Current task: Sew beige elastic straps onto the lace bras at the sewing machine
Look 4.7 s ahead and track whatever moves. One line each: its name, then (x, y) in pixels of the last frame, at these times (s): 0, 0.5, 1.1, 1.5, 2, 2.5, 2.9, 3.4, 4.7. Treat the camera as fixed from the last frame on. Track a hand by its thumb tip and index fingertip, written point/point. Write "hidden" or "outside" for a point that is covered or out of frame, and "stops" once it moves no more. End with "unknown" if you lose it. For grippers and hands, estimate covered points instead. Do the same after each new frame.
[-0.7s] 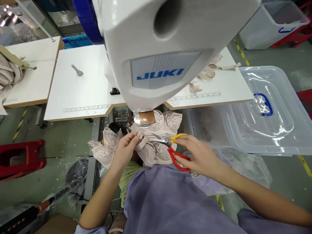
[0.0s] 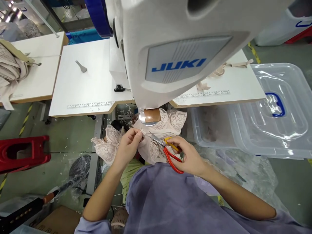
scissors with red and yellow handles: (168, 150) (159, 145) (188, 100) (198, 84) stops
beige lace bra: (152, 150) (148, 151) (161, 147) (154, 148) (177, 148) (169, 122) (168, 121) stops
left hand: (142, 131)/(141, 138) (142, 131)/(143, 136) (136, 134)/(137, 132) (143, 133)/(144, 136) (165, 125)/(160, 140) (150, 122)/(151, 113) (149, 119)/(148, 114) (149, 118)/(148, 113) (153, 120)/(154, 114)
right hand: (168, 155)/(165, 142) (160, 149)/(156, 139) (188, 103)/(188, 97) (159, 154)/(152, 138) (172, 120)/(165, 127) (158, 98)/(157, 98) (155, 95)/(153, 93) (155, 94)/(154, 94) (161, 94)/(160, 95)

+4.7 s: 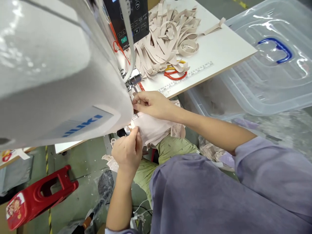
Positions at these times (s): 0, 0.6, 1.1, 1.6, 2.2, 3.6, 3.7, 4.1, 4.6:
beige lace bra: (152, 128) (151, 140) (158, 151) (154, 156) (158, 150) (151, 138) (163, 145) (175, 164) (166, 163)
left hand: (137, 135)/(137, 128) (135, 145)/(138, 139) (156, 153)/(158, 153) (146, 152)/(148, 153) (123, 162)/(128, 160) (125, 144)/(118, 140) (148, 145)/(138, 133) (170, 149)/(163, 159) (153, 147)/(148, 158)
right hand: (135, 107)/(136, 107) (145, 116)/(145, 127) (159, 169)/(165, 170) unknown

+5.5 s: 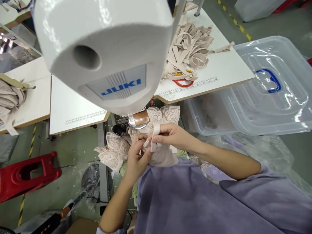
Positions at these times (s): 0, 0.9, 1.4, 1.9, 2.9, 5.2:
beige lace bra: (160, 153) (151, 140) (152, 137) (152, 137) (153, 136) (157, 124)
beige elastic strap: (156, 132) (144, 120) (147, 119) (148, 119) hidden hidden
left hand: (153, 147)/(154, 147) (140, 128)/(144, 122) (140, 123)/(144, 117) (140, 119)/(144, 117) (139, 120)/(142, 117) (150, 127)/(143, 114)
right hand: (151, 139)/(147, 141) (140, 100)/(140, 100) (138, 101)/(143, 102) unknown

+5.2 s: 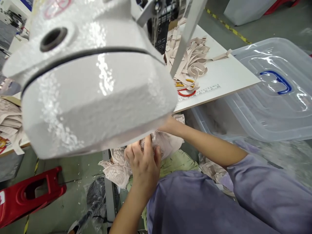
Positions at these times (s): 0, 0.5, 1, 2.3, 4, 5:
beige lace bra: (163, 144) (163, 145) (152, 147) (159, 170) (142, 165) (130, 167)
beige elastic strap: hidden hidden hidden (142, 163) (142, 155) (152, 190)
left hand: (156, 147)/(148, 133) (148, 148)/(138, 137) unknown

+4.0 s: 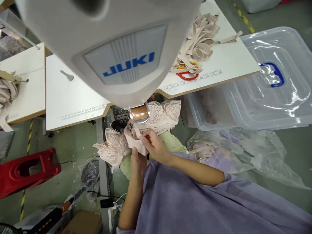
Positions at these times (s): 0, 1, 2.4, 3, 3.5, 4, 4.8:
beige lace bra: (136, 140) (126, 140) (134, 136) (135, 134) (139, 134) (143, 133) (136, 132)
beige elastic strap: (137, 132) (146, 160) (145, 139) (150, 137) (151, 147) (154, 148) (156, 149)
left hand: (138, 144)/(144, 137) (137, 142)/(138, 139) (145, 142)/(146, 139) (145, 141)/(145, 142) (149, 142)/(149, 143) (153, 138)/(152, 142) (137, 150)/(109, 124)
right hand: (142, 138)/(142, 138) (165, 126)/(164, 127) (148, 142)/(150, 144) (154, 138)/(151, 135) (156, 140)/(153, 136) (154, 138)/(153, 140) (150, 127)/(149, 128)

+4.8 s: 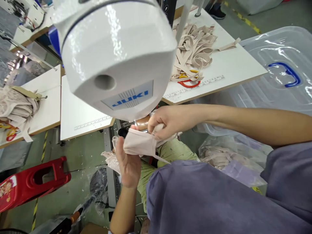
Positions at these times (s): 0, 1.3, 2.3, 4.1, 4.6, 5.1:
beige lace bra: (141, 142) (141, 129) (136, 131) (144, 127) (168, 138) (154, 140)
beige elastic strap: (161, 159) hidden hidden hidden (170, 130) (152, 152)
left hand: (143, 160)/(117, 135) (151, 139)/(150, 121) (148, 135)/(144, 120) (151, 132)/(140, 118) unknown
right hand: (154, 137)/(154, 138) (155, 120)/(148, 121) (142, 106)/(140, 102) (141, 103)/(138, 95) (177, 126)/(176, 133) (156, 146)/(154, 146)

